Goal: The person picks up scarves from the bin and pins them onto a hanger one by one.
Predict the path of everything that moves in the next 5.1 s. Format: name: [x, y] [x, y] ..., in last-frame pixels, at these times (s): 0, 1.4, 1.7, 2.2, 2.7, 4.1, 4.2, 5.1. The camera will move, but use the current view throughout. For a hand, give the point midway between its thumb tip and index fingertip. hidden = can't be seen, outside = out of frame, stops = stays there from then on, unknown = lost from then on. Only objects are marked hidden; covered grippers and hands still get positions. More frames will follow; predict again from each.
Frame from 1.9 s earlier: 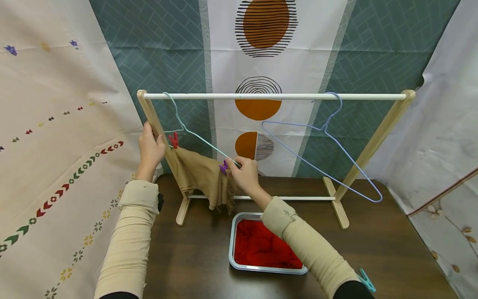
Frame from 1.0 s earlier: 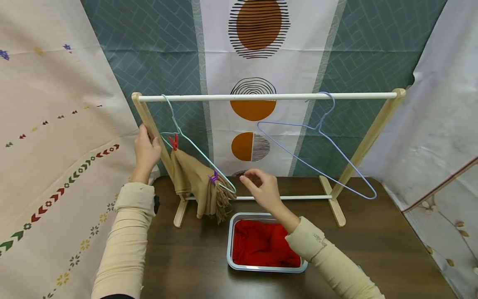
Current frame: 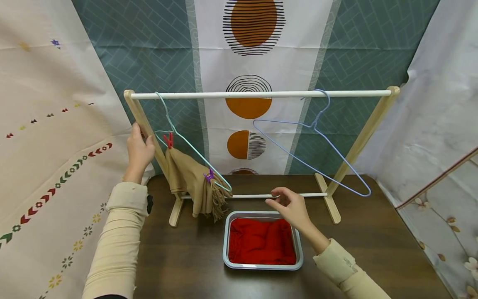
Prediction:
left hand: [144, 129] [142, 149] [153, 166] [180, 197] [209, 213] [263, 253] [264, 255] [259, 248]
right hand: [267, 199] [293, 231] stops

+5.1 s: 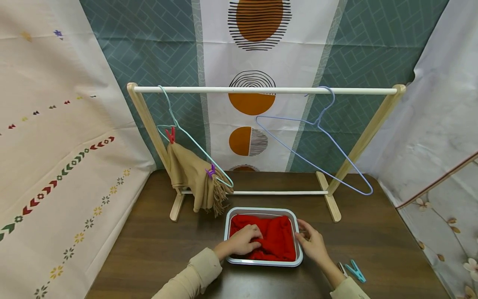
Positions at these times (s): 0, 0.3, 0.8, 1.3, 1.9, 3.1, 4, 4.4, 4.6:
red scarf: [267, 238] [265, 238] [266, 238] [266, 235] [265, 229] [266, 202] [269, 212] [265, 211] [262, 211]
left hand: [259, 244] [257, 227] [260, 232] [261, 213] [259, 195] [252, 164] [245, 153] [246, 149] [245, 148]

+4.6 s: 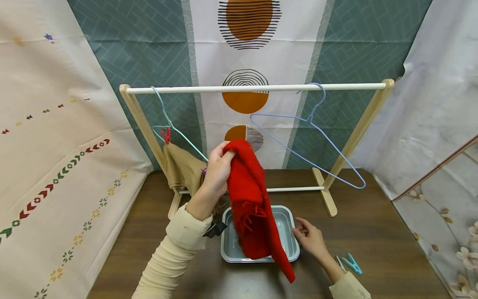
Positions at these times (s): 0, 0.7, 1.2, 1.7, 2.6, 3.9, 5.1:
red scarf: [252, 208] [251, 203] [248, 200] [248, 201] [253, 199] [284, 187] [283, 202]
blue wire hanger: [310, 138] [310, 138] [310, 138] [309, 138] [307, 134] [299, 150] [302, 149]
left hand: [237, 146] [230, 144] [226, 138] [226, 138] [231, 137] [270, 124] [279, 162]
right hand: [292, 226] [317, 193] [336, 164] [332, 162] [345, 164] [338, 192] [340, 189]

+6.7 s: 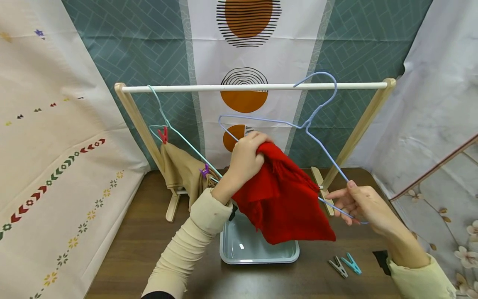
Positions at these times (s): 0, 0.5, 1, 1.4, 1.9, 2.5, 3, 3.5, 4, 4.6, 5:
red scarf: [284, 194] [282, 195] [283, 204] [284, 201] [285, 201] [283, 205] [273, 206] [274, 205] [279, 206] [284, 202] [284, 200]
blue wire hanger: [302, 148] [300, 154] [298, 153] [301, 150] [299, 153] [296, 154] [296, 156] [288, 163] [296, 158] [305, 152] [308, 150]
left hand: [263, 147] [264, 133] [273, 138] [261, 168] [262, 199] [252, 183] [250, 148] [258, 137] [258, 142] [243, 149] [243, 159]
right hand: [335, 192] [338, 203] [339, 199] [342, 197] [341, 197] [338, 199] [338, 203] [338, 211] [353, 208] [360, 203] [360, 202]

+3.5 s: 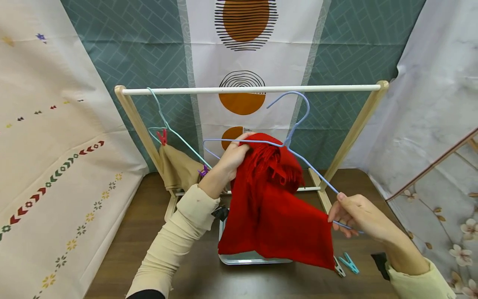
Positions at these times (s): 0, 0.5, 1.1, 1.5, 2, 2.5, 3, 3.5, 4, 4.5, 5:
red scarf: [271, 205] [276, 206] [282, 202] [281, 200] [271, 207] [276, 200] [276, 201] [273, 204] [276, 206] [272, 203] [272, 203]
blue wire hanger: [285, 164] [293, 159] [302, 153] [305, 150] [297, 159] [306, 154] [304, 152] [300, 153] [301, 154] [299, 156] [296, 156]
left hand: [256, 139] [255, 143] [241, 150] [241, 160] [251, 154] [234, 145] [241, 156] [254, 159] [263, 153] [243, 144] [240, 159]
right hand: [334, 210] [349, 207] [355, 202] [355, 201] [348, 206] [359, 206] [360, 204] [351, 206] [351, 208] [329, 211] [329, 212]

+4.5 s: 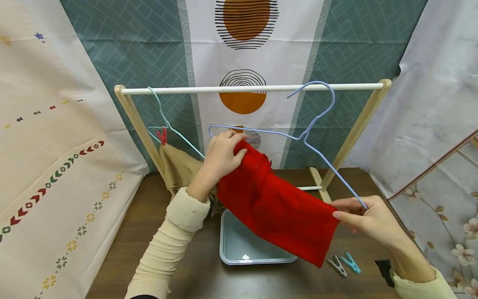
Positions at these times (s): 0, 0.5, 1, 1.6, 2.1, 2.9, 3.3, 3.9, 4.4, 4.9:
red scarf: [273, 203] [273, 204] [279, 200] [282, 179] [285, 176] [294, 181] [290, 186] [286, 188] [299, 179] [310, 196]
blue wire hanger: [300, 155] [298, 155] [304, 154] [313, 131] [320, 124] [329, 126] [325, 134] [330, 133] [342, 126] [339, 146]
left hand: [244, 144] [241, 159] [234, 148] [272, 205] [246, 189] [258, 195] [250, 194] [242, 197] [245, 206] [236, 168]
right hand: [331, 211] [331, 212] [345, 208] [349, 192] [356, 186] [371, 173] [369, 178] [372, 180] [392, 181] [397, 190]

